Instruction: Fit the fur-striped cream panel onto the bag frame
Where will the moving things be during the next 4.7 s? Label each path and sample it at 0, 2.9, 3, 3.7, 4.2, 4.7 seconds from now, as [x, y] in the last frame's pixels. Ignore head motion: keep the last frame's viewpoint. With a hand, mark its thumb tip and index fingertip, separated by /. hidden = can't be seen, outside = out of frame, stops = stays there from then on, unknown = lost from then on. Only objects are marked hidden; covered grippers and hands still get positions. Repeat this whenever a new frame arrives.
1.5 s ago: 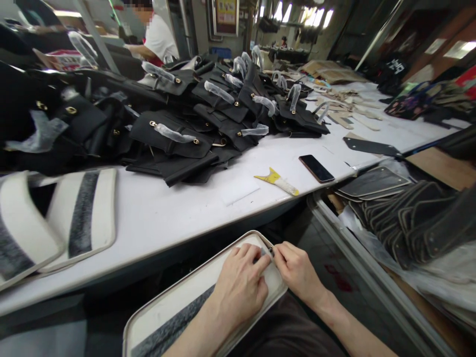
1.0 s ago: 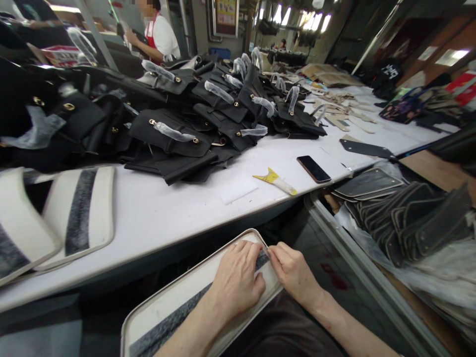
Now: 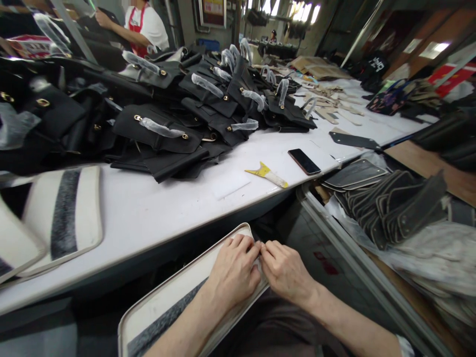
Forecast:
black bag with fur-striped cream panel: [197, 296] [193, 310] [209, 288] [212, 292] [214, 289] [218, 281]
right hand: [265, 257]/[260, 258] outside outside outside outside outside

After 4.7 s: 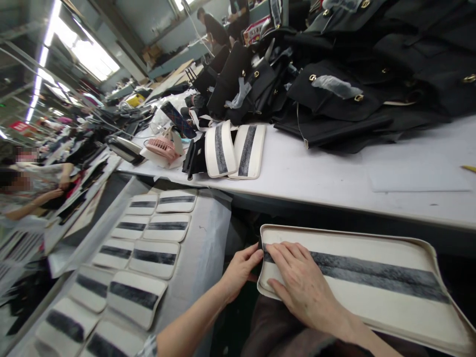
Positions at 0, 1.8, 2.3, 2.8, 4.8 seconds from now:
black bag with fur-striped cream panel: [353, 273] [330, 275] [331, 275] [339, 273] [382, 269]
right hand: [273, 276]/[265, 250] [273, 275]/[258, 252] [267, 273]/[256, 254] [289, 281]/[266, 265] unknown

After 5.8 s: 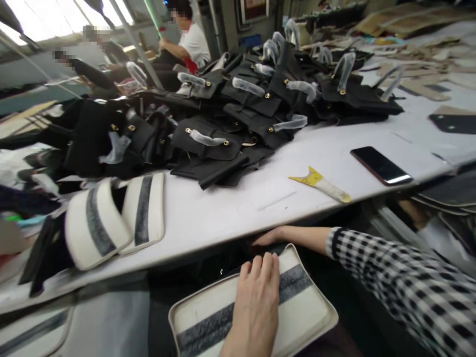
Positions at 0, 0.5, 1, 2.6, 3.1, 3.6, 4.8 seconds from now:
black bag with fur-striped cream panel: [249, 308] [250, 315] [246, 318] [235, 327] [239, 319] [244, 321] [241, 326]
left hand: [267, 282]/[275, 257] [263, 295]/[270, 278] [207, 294]/[215, 288] unknown
right hand: [244, 243]/[248, 247] [224, 245]/[236, 264] [219, 261]/[236, 270] [175, 305]/[193, 302] [163, 323]/[168, 318] [203, 300]/[201, 289] [284, 263]/[273, 243]

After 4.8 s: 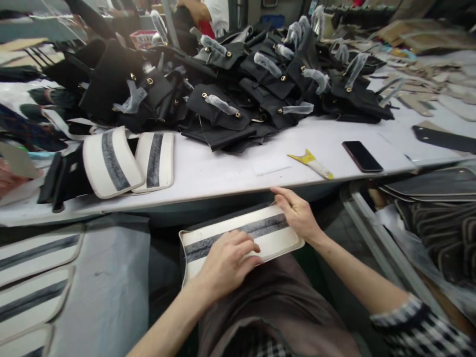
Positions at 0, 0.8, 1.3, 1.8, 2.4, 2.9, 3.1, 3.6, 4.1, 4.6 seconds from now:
left hand: [260, 257]/[258, 254] [286, 250]/[284, 261] [284, 248]/[283, 257] [282, 247]/[282, 253] [279, 254]/[278, 247] [259, 258]/[261, 266] [256, 259]/[257, 258] [223, 280]/[223, 283] [211, 282]/[211, 286] [197, 288]/[177, 271]

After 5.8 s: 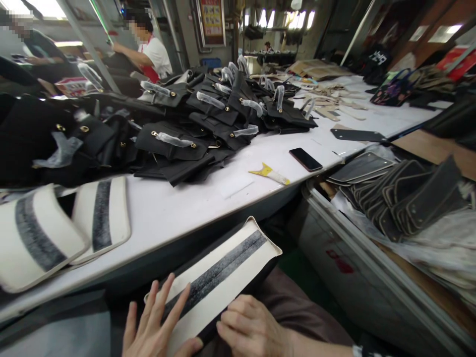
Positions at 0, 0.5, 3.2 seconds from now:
black bag with fur-striped cream panel: [216, 277] [222, 268] [216, 270]
yellow forked plastic tool: [269, 174] [269, 174] [273, 234]
left hand: [185, 326]/[188, 289] [230, 296]/[235, 249] [276, 267]/[276, 245]
right hand: [233, 337]/[219, 327] [290, 216]/[285, 206] [274, 236]/[276, 240]

